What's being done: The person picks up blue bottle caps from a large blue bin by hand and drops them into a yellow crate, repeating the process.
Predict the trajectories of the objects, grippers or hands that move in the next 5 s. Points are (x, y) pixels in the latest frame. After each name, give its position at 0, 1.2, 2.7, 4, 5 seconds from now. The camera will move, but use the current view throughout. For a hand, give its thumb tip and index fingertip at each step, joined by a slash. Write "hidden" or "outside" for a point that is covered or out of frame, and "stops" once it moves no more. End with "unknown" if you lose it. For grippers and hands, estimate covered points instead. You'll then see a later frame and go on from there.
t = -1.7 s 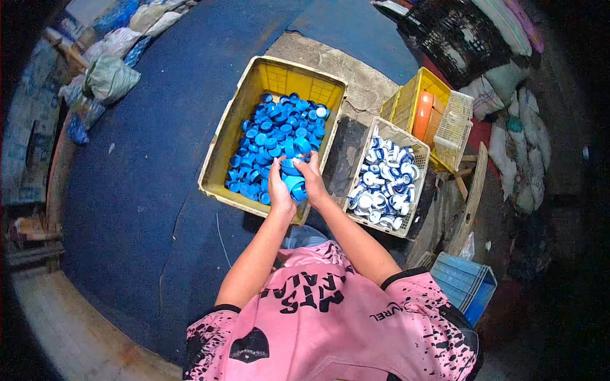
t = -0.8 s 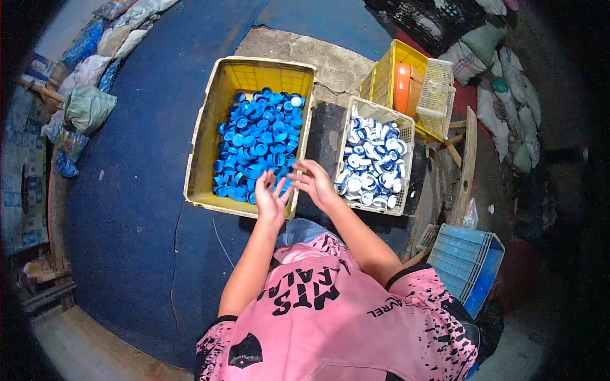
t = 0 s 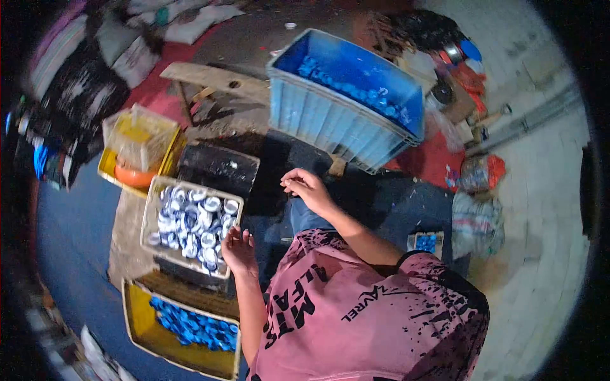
handful of blue bottle caps: hidden hidden (325, 104) (332, 63) (254, 84)
left hand: (226, 235)/(232, 230) (309, 82)/(310, 83) (312, 83)/(312, 82) (322, 57)/(326, 61) (242, 87)/(246, 87)
right hand: (287, 182)/(284, 181) (331, 110)/(329, 101) (327, 109)/(331, 103) (336, 70)/(335, 64) (261, 89)/(259, 80)

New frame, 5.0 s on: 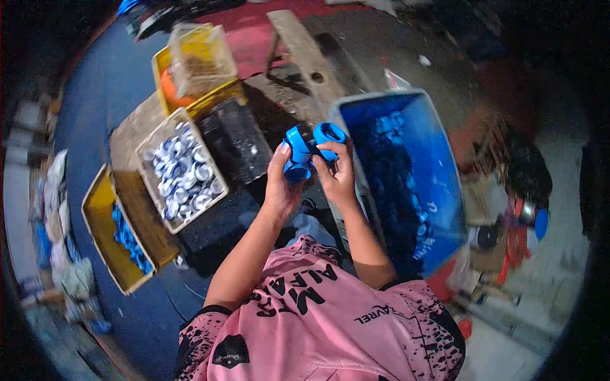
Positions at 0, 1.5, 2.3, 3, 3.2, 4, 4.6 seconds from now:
handful of blue bottle caps: (308, 149) (97, 260) hidden hidden hidden hidden hidden
left hand: (286, 147)/(299, 142) (87, 263)/(92, 254) (93, 269)/(103, 258) (131, 273)/(135, 271) (149, 252)/(155, 251) (308, 178)/(314, 183) (337, 149)/(343, 163)
right hand: (314, 159)/(320, 147) (90, 251)/(84, 238) (89, 233)/(103, 228) (161, 263)/(164, 260) (202, 251)/(203, 247) (377, 213)/(379, 211) (372, 191)/(378, 196)

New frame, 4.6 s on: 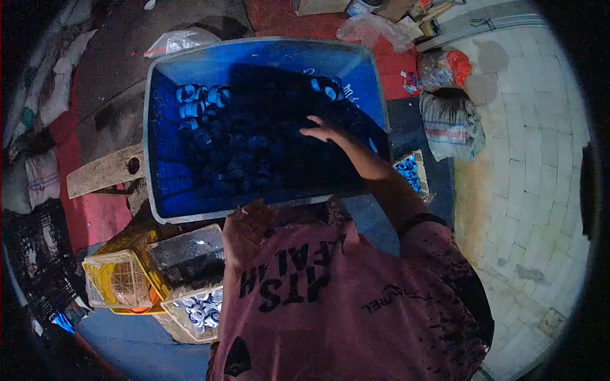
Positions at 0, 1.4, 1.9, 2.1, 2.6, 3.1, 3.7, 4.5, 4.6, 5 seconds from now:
handful of blue bottle caps: hidden hidden (284, 118) (286, 119) (290, 123) (293, 138) (293, 202) (288, 364) (292, 368) (309, 374)
left hand: (235, 210)/(256, 204) (228, 201)/(247, 190) (243, 128)/(244, 119) (268, 113)/(252, 94) (297, 125)/(251, 92) (291, 139)/(252, 110) (278, 217)/(245, 194) (287, 373)/(270, 365) (294, 377)/(280, 371) (312, 379)/(305, 376)

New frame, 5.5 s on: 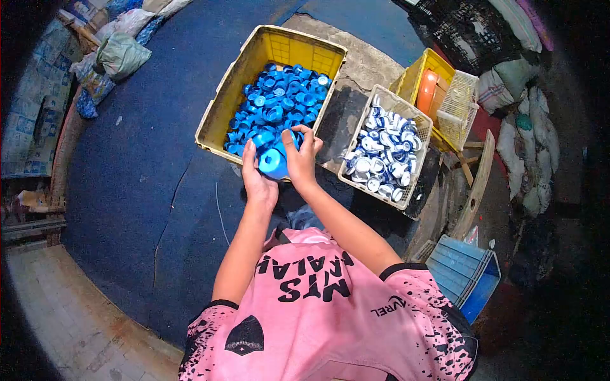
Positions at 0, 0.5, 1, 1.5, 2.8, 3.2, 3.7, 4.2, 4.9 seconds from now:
handful of blue bottle caps: (273, 155) (274, 128) (272, 125) (278, 121) hidden hidden hidden hidden hidden
left hand: (249, 144)/(255, 138) (267, 117)/(256, 117) (251, 107)/(261, 113) (248, 108)/(263, 117) (382, 198)/(384, 201) (425, 218)/(424, 222) (468, 258)/(468, 258) (465, 262)/(467, 262) (462, 262)/(465, 264)
right hand: (280, 135)/(296, 130) (278, 113)/(305, 106) (273, 122)/(282, 114) (277, 124)/(311, 107) (425, 239)/(425, 237) (452, 288)/(452, 286) (453, 285)/(452, 288) (435, 267)/(438, 267) (442, 261)/(449, 259)

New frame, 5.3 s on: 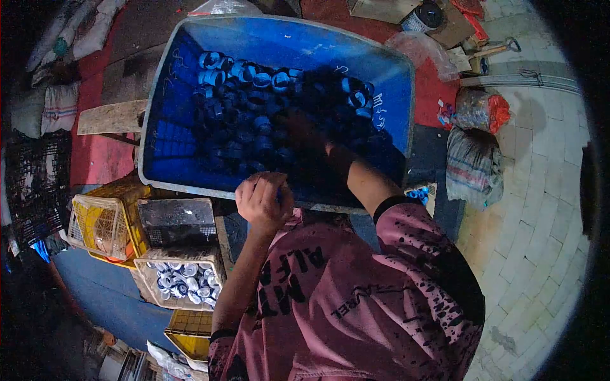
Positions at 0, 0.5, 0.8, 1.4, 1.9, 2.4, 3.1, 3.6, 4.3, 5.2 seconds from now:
handful of blue bottle caps: hidden (289, 130) (288, 120) (275, 125) (282, 115) (268, 130) (165, 311) outside (245, 377) (238, 373)
left hand: (280, 185)/(282, 176) (277, 183)/(277, 175) (251, 147)/(240, 132) (234, 110)/(266, 87) (234, 104)/(263, 77) (217, 129)/(248, 85) (158, 330)/(144, 304) outside/(221, 380) outside/(242, 376) (238, 376)/(240, 372)
right hand: (280, 140)/(274, 118) (283, 135)/(280, 118) (286, 121)/(283, 103) (285, 140)/(278, 93) (309, 122)/(297, 83) (316, 123)/(290, 79) (158, 307)/(138, 280) outside/(214, 380) (241, 380)/(235, 374) (235, 376)/(225, 371)

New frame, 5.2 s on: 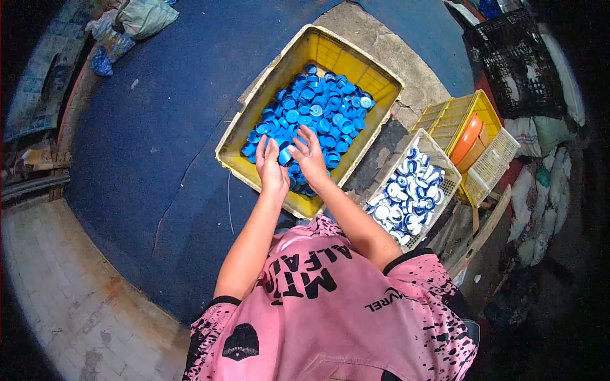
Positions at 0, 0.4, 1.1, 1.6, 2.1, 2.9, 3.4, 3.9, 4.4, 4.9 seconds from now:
handful of blue bottle caps: (284, 153) (290, 149) (308, 152) hidden hidden hidden hidden hidden hidden hidden
handful of blue bottle caps: hidden hidden hidden hidden hidden hidden hidden hidden (459, 259) (470, 285)
left hand: (275, 142)/(265, 135) (289, 140)/(273, 133) (292, 133)/(285, 132) (291, 181)/(291, 175) (383, 212)/(385, 212) (470, 272)/(473, 271) (471, 286)/(472, 285) (473, 282)/(474, 282) (472, 282)/(473, 281) (478, 281)/(477, 276)
right hand: (289, 148)/(302, 127) (295, 153)/(311, 130) (317, 152)/(311, 158) (330, 186)/(327, 182) (410, 234)/(408, 230) (466, 298)/(466, 298) (462, 259)/(467, 262) (457, 254)/(466, 258) (455, 259)/(461, 259) (471, 287)/(469, 284)

